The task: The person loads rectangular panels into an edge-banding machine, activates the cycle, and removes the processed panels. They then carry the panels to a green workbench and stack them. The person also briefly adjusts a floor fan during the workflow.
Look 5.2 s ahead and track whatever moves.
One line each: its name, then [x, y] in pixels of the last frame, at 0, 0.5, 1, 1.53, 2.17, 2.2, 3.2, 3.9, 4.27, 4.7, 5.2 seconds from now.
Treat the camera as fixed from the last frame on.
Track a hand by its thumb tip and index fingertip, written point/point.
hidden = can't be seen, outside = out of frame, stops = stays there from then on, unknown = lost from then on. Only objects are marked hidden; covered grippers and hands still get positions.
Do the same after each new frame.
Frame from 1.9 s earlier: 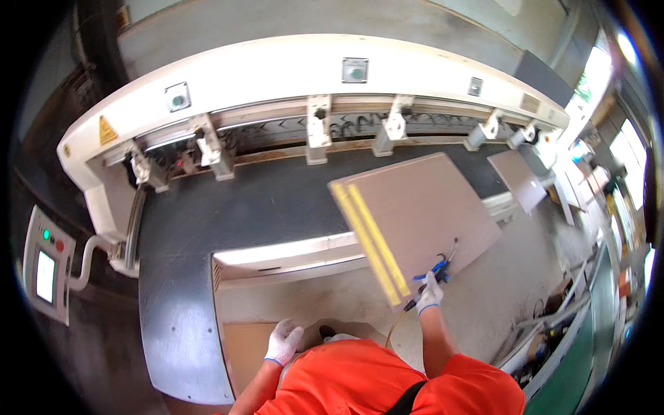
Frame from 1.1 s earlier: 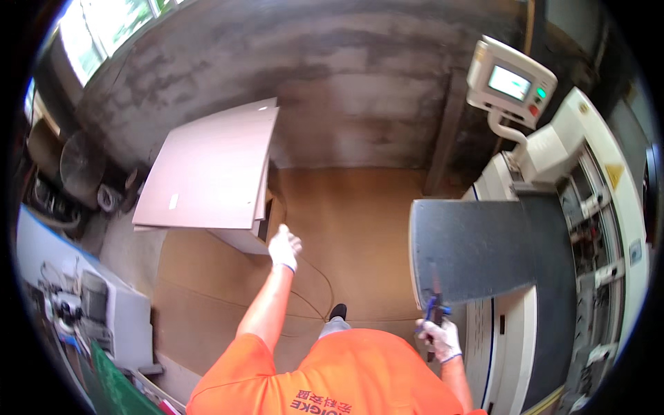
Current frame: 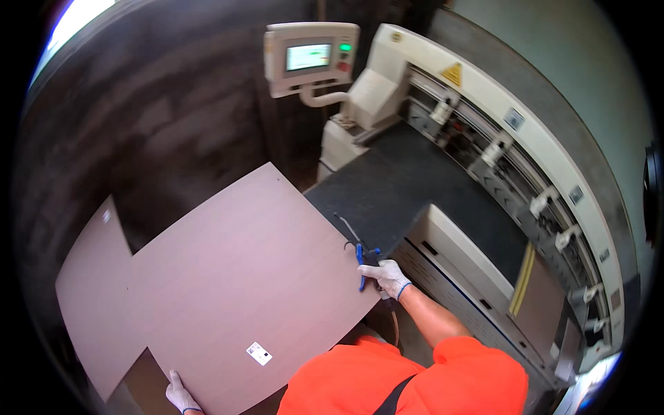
blue air blow gun: [366, 257] [464, 236] [452, 250] [454, 233] [513, 155] [513, 156] [374, 366] [274, 351] [240, 341] [282, 329] [286, 358]
large brown labelled panel: [249, 290] [407, 242] [436, 208] [425, 201] [418, 201] [409, 194] stops
left hand: [171, 369]/[183, 378] [298, 322]/[299, 329] [388, 274]/[387, 276] [390, 256]/[385, 260] [380, 269]/[382, 274] [378, 273]/[380, 279] [265, 374]/[273, 368] outside [377, 400]/[384, 397] outside outside
right hand: [364, 268]/[370, 274] [459, 239]/[458, 243] [446, 250]/[442, 258] [448, 233]/[446, 242] [511, 161]/[512, 165] [512, 161]/[513, 165] [385, 374]/[396, 368] [272, 367]/[272, 362] [250, 349]/[250, 345] [293, 335]/[292, 324] [300, 365]/[302, 357]

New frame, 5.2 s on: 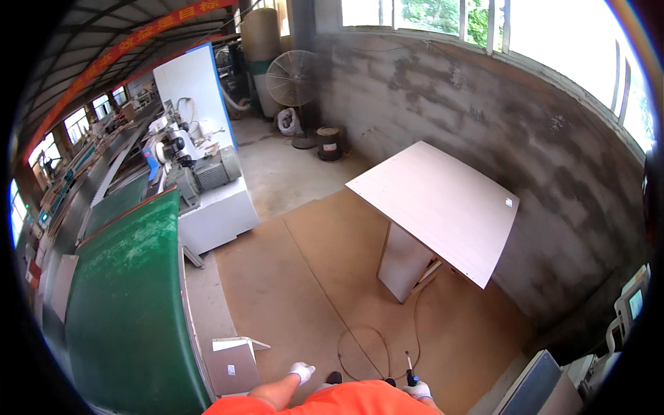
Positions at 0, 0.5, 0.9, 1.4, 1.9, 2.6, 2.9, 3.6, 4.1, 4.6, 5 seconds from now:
blue air blow gun: [411, 377] [450, 391] [478, 379] [487, 358] [488, 360] [477, 405] outside outside outside outside [271, 349]
left hand: [315, 368]/[310, 369] [333, 378]/[326, 378] [383, 365]/[378, 367] [389, 339]/[380, 343] [408, 336]/[401, 340] [418, 336]/[414, 338] [445, 345]/[444, 343] unknown
right hand: [404, 389]/[410, 389] [439, 402]/[442, 403] [470, 388]/[471, 390] [480, 368]/[482, 368] [481, 371]/[482, 373] [472, 404]/[467, 408] outside outside outside outside [280, 355]/[279, 349]

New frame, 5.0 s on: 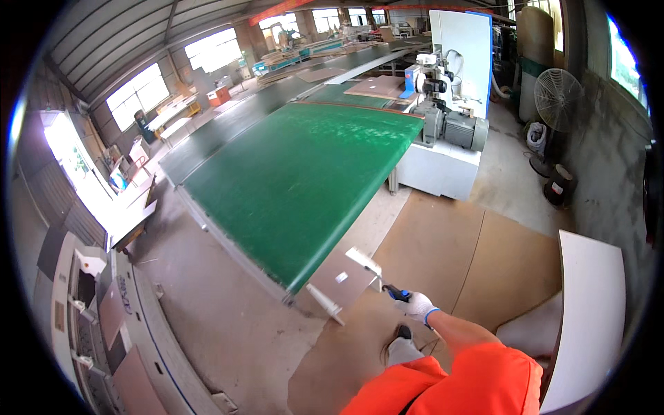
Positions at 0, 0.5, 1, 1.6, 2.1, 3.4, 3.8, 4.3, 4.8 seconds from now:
blue air blow gun: [396, 294] [459, 235] [456, 196] [416, 128] [429, 141] [372, 97] [345, 99] [288, 97] [352, 121]
narrow brown labelled panel: [380, 84] [380, 84] [380, 84] [369, 92] [395, 120] [346, 143] [327, 164] [324, 147] [342, 124]
wide brown labelled panel: [376, 91] [376, 91] [376, 91] [376, 91] [376, 91] [376, 91] [307, 98] [302, 82] [302, 82]
left hand: outside/[266, 413] [353, 191]/[347, 180] [364, 112]/[358, 108] [353, 111]/[346, 111] [383, 144]/[373, 149] [361, 178]/[351, 183] [341, 169]/[339, 179] [338, 154]/[337, 161] [353, 160]/[348, 163]
right hand: [396, 304]/[399, 300] [453, 240]/[455, 244] [451, 198]/[453, 201] [413, 127]/[421, 132] [427, 140]/[426, 143] [369, 98]/[371, 100] [346, 101]/[347, 102] [294, 103]/[290, 102] [358, 123]/[357, 125]

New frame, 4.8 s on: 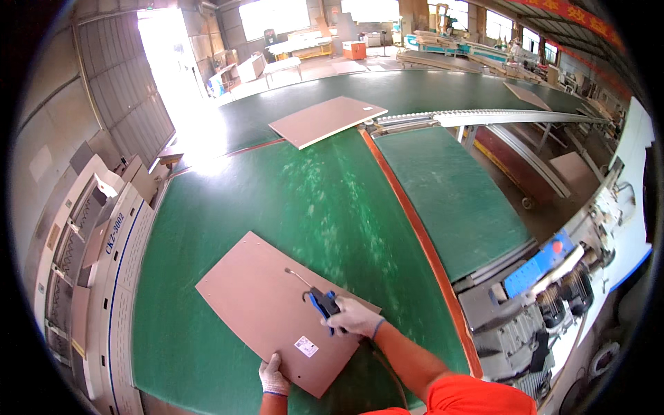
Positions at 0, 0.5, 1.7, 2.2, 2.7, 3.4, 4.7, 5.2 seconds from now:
blue air blow gun: [325, 305] [351, 403] outside hidden outside [446, 344] [485, 330] [498, 239]
narrow brown labelled panel: [285, 309] [277, 374] hidden hidden hidden hidden hidden hidden
wide brown labelled panel: [574, 172] [574, 172] [574, 172] [574, 172] [574, 172] [574, 172] [574, 172] [399, 283]
left hand: [276, 356]/[273, 347] [271, 394]/[269, 384] unknown
right hand: [325, 323]/[328, 317] outside/[350, 408] outside unknown

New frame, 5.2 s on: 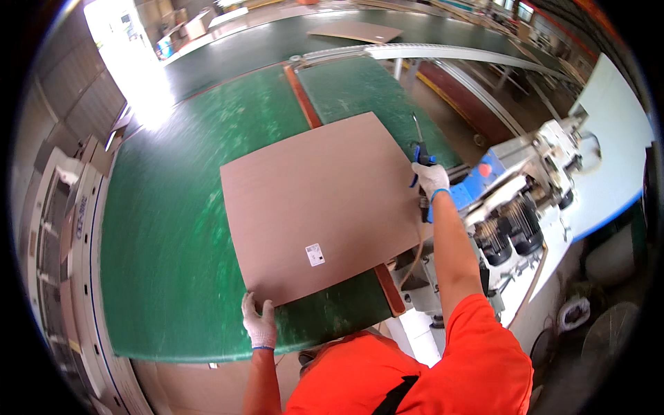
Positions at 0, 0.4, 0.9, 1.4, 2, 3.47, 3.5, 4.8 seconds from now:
blue air blow gun: [422, 162] [379, 188] [252, 309] [212, 393] [158, 403] [101, 397] [101, 397] [99, 376]
wide brown labelled panel: [322, 207] [283, 218] [140, 209] stops
left hand: [266, 303]/[252, 294] [225, 304]/[214, 304] [228, 338]/[213, 332] outside outside outside outside outside
right hand: [414, 167]/[420, 176] [374, 195]/[384, 200] [257, 327]/[264, 329] [218, 401]/[223, 400] [160, 408]/[163, 402] [103, 400]/[105, 396] [103, 400]/[105, 395] [97, 377]/[101, 377]

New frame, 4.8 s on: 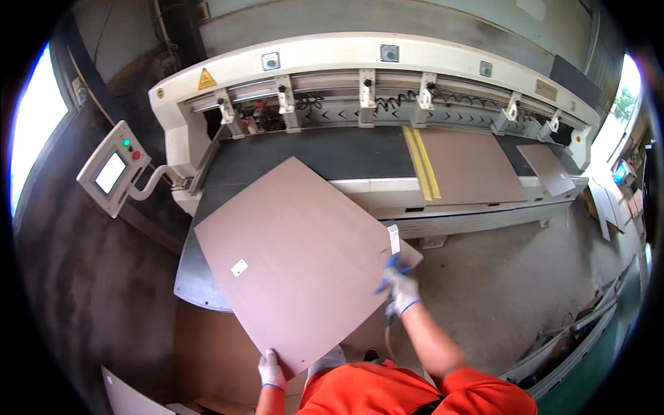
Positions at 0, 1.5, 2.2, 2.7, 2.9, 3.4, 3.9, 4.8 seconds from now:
blue air blow gun: [392, 272] [315, 151] [293, 86] [443, 364] outside outside outside hidden
large brown labelled panel: [296, 261] [253, 183] [254, 184] [288, 181] hidden hidden hidden hidden
left hand: [271, 349]/[274, 347] [285, 248]/[287, 232] [283, 247]/[285, 231] [276, 237]/[280, 225] [308, 244]/[308, 226] outside/[506, 414] unknown
right hand: [389, 268]/[389, 275] [312, 156]/[321, 155] [293, 91]/[302, 91] [441, 355]/[431, 362] outside outside outside unknown

